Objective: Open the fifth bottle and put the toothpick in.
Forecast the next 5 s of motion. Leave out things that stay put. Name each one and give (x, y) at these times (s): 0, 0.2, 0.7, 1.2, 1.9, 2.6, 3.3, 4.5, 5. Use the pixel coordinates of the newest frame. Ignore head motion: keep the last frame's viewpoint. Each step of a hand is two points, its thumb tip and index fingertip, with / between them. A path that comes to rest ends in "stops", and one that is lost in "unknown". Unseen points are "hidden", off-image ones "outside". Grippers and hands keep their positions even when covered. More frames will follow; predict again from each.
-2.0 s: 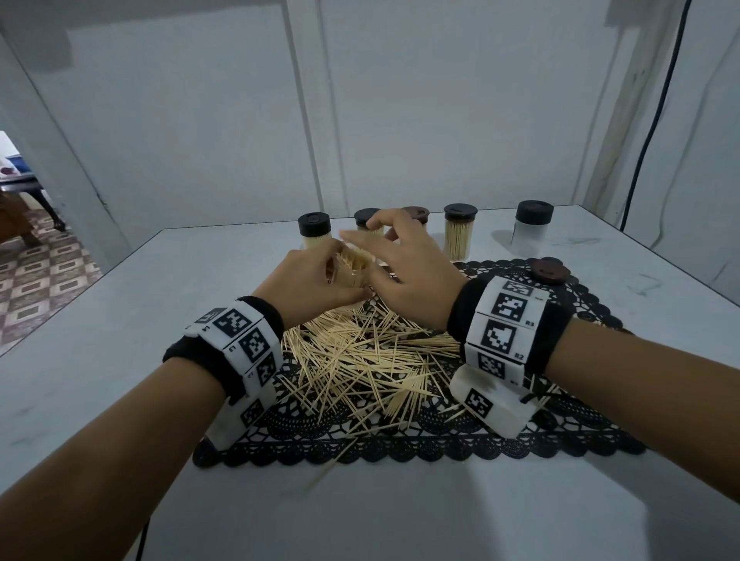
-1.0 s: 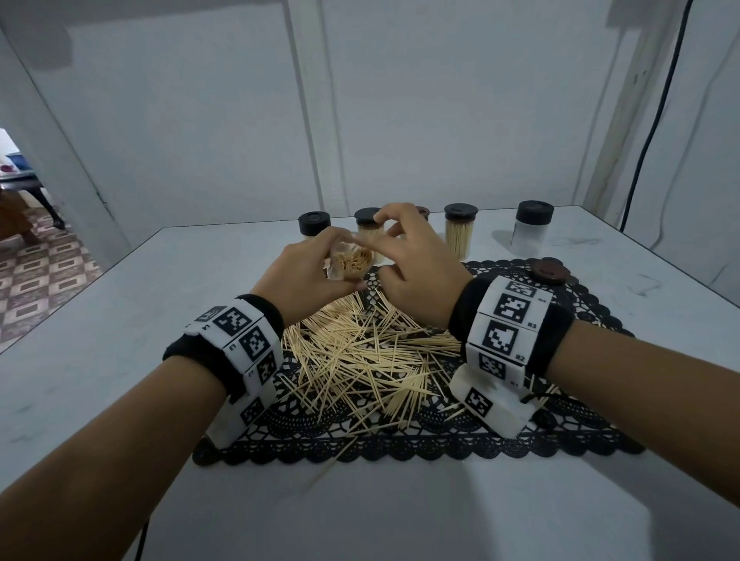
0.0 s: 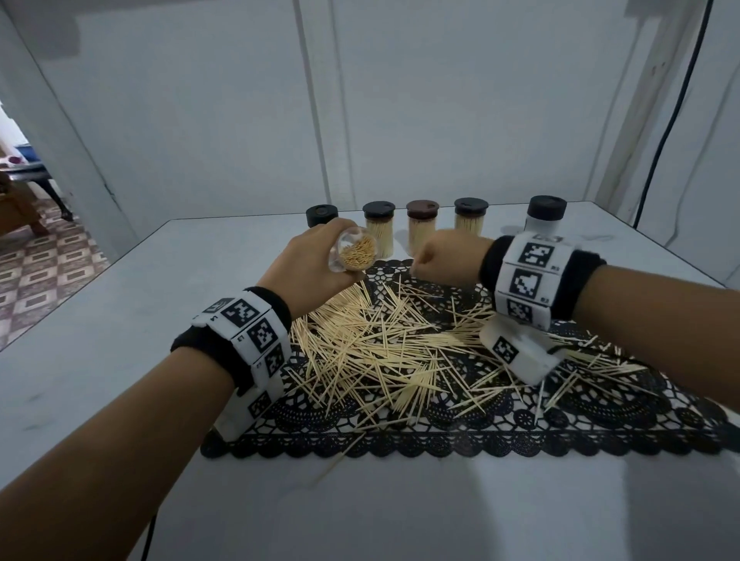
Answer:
bunch of toothpicks: hidden hidden hidden hidden hidden (409, 363) (391, 357) (395, 333) (415, 237)
left hand: (368, 275)/(358, 232) (367, 275)/(358, 232) (366, 276)/(359, 233) (367, 277)/(359, 234) (368, 278)/(358, 237) (368, 278)/(358, 237) (367, 278)/(358, 236) (368, 281)/(358, 238) (372, 292)/(359, 252)
right hand: (409, 263)/(420, 273) (406, 282)/(432, 289) (381, 325)/(376, 314) (418, 342)/(365, 322) (398, 317)/(392, 313) (432, 400)/(381, 346) (382, 367)/(384, 358) (392, 343)/(407, 338) (402, 246)/(406, 251)

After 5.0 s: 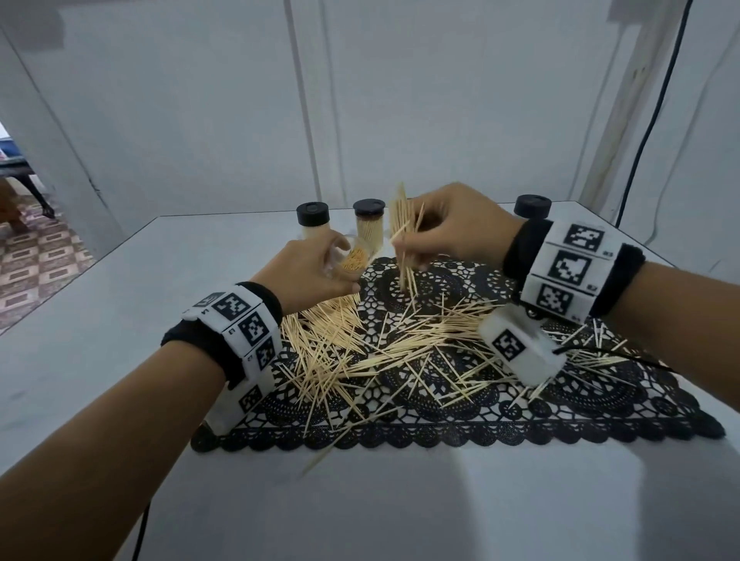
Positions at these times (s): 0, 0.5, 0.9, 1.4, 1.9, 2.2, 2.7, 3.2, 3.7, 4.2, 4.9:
clear open toothpick bottle: (349, 260) (356, 284) (356, 288) (356, 289) (357, 286) (356, 286) (355, 285) (354, 285) (351, 284) (351, 282) (351, 272)
bunch of toothpicks: (405, 234) (374, 206) (368, 232) (367, 239) (367, 264) (360, 274) hidden hidden hidden hidden hidden
left hand: (362, 287)/(349, 249) (370, 306)/(357, 274) (374, 306)/(363, 271) (376, 304)/(368, 267) (376, 303)/(357, 273) (376, 302)/(362, 270) (376, 303)/(365, 269) (377, 301)/(369, 265) (372, 303)/(361, 274) (372, 303)/(355, 278) (372, 291)/(354, 254)
right hand: (392, 242)/(395, 247) (362, 210)/(361, 215) (355, 239)/(360, 244) (353, 243)/(360, 250) (360, 249)/(360, 252) (355, 251)/(350, 236) (369, 256)/(357, 260) (363, 251)/(339, 244) (353, 263)/(349, 265) (345, 259)/(349, 265) (361, 238)/(362, 246)

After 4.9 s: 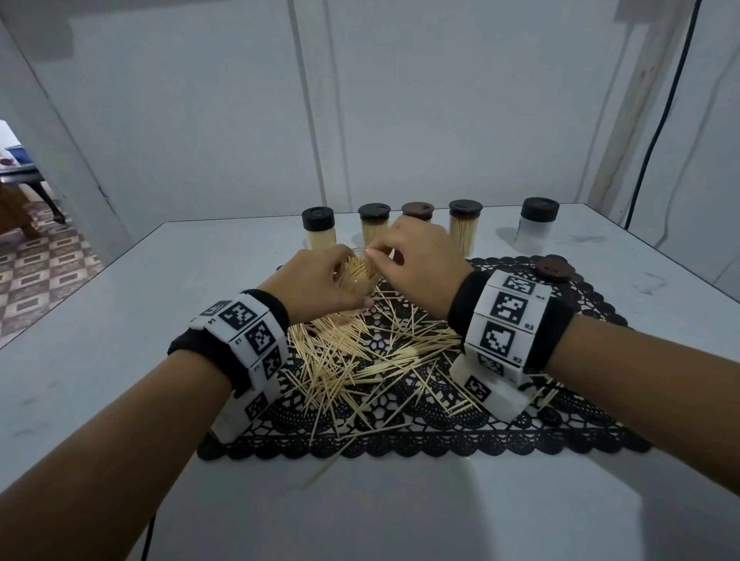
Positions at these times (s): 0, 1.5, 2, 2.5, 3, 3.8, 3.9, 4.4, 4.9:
clear open toothpick bottle: (356, 278) (351, 262) (349, 249) (351, 250) (349, 255) stops
bunch of toothpicks: hidden hidden hidden hidden (482, 334) (482, 334) (484, 333) (464, 333) (456, 331)
left hand: (377, 297)/(359, 259) (373, 278)/(359, 247) (366, 270)/(355, 232) (365, 274)/(356, 231) (365, 280)/(353, 238) stops
right hand: (367, 244)/(368, 251) (372, 254)/(347, 241) (377, 258)/(345, 242) (386, 248)/(357, 239) (459, 269)/(445, 273) (462, 334)/(440, 305) (467, 353)/(462, 316) (467, 333)/(472, 327) (457, 337)/(459, 324)

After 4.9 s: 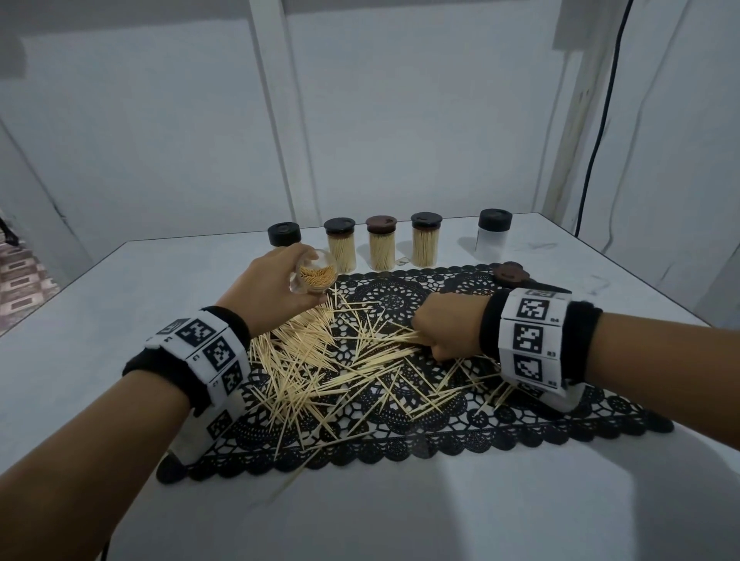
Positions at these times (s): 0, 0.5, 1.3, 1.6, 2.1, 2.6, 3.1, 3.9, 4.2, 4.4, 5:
clear open toothpick bottle: (313, 272) (313, 275) (324, 289) (322, 302) (323, 299) (324, 297) (324, 295) (323, 297) (326, 290) (322, 285) (321, 278)
bunch of toothpicks: (420, 338) (402, 285) (330, 233) (319, 260) (325, 279) (325, 279) (326, 279) hidden hidden hidden hidden
left hand: (328, 298)/(317, 256) (330, 301)/(315, 266) (344, 307)/(325, 274) (344, 308)/(321, 289) (346, 307)/(328, 282) (346, 305)/(328, 280) (346, 306)/(327, 280) (343, 313)/(331, 294) (347, 305)/(331, 274) (340, 299)/(328, 273) (343, 298)/(327, 263)
right hand: (420, 344)/(422, 331) (390, 294)/(401, 299) (324, 239)/(321, 244) (313, 269)/(324, 275) (323, 257)/(325, 258) (320, 254)/(316, 254) (317, 249)/(314, 246) (302, 285)/(314, 271) (319, 249)/(314, 244) (324, 262)/(313, 256) (357, 273)/(321, 250)

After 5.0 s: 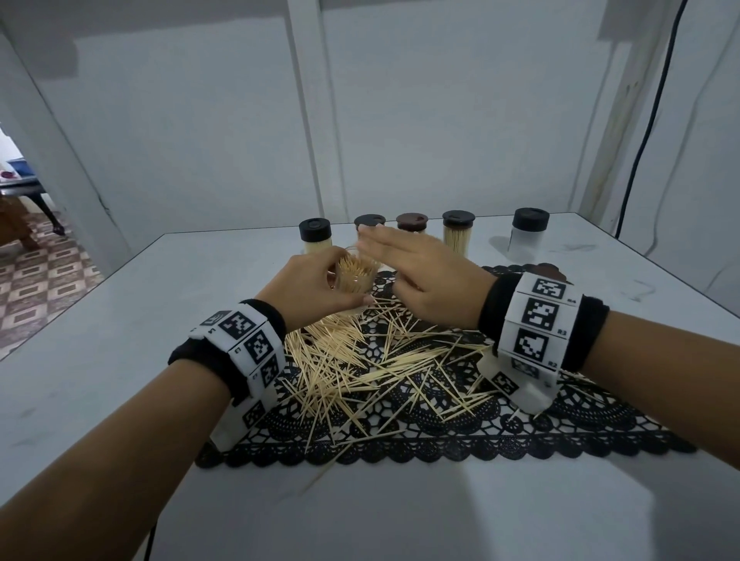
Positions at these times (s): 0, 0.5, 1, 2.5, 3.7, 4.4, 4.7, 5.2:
clear open toothpick bottle: (353, 275) (352, 272) (353, 272) (285, 255) (302, 268) (330, 275) (359, 288) (366, 303)
bunch of toothpicks: hidden hidden (337, 321) (337, 321) (345, 329) (386, 266) (407, 219) (374, 255)
left hand: (374, 296)/(358, 260) (374, 293)/(356, 257) (374, 294)/(358, 256) (304, 283)/(286, 246) (320, 292)/(301, 254) (342, 301)/(334, 261) (373, 309)/(362, 269) (387, 314)/(377, 276)
right hand: (391, 272)/(354, 247) (394, 275)/(354, 248) (397, 274)/(357, 245) (363, 299)/(307, 305) (348, 332)/(343, 326) (384, 280)/(380, 283) (396, 244)/(389, 239) (368, 270)/(369, 273)

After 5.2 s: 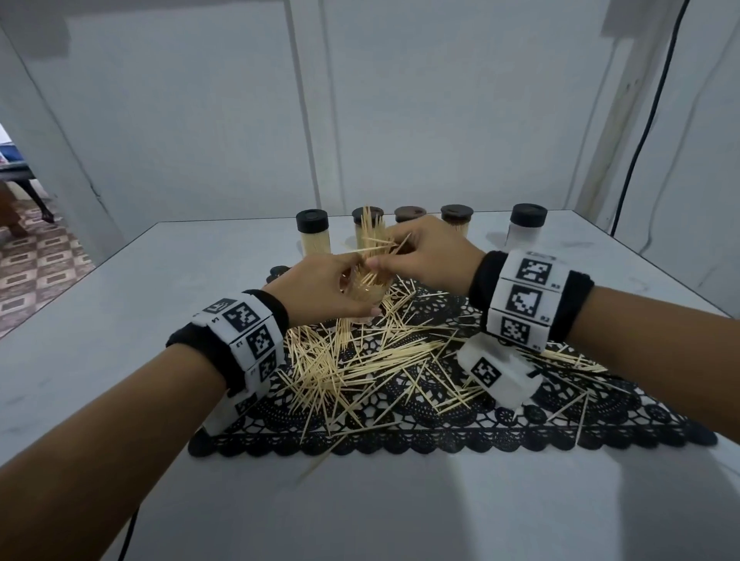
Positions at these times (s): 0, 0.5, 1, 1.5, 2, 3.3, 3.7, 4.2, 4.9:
bunch of toothpicks: (372, 246) (367, 267) (365, 267) (365, 264) (361, 272) hidden hidden hidden hidden
left hand: (384, 306)/(375, 268) (382, 311)/(367, 281) (379, 307)/(363, 283) (381, 306)/(366, 282) (378, 305)/(363, 281) (383, 307)/(373, 262) (384, 308)/(372, 270) (382, 302)/(372, 259) (384, 307)/(373, 265)
right hand: (366, 261)/(367, 265) (360, 277)/(371, 284) (360, 248)/(359, 248) (356, 235)/(358, 244) (366, 247)/(350, 241) (366, 249)/(359, 248) (369, 267)/(357, 259) (368, 289)/(363, 246) (364, 251)/(351, 239)

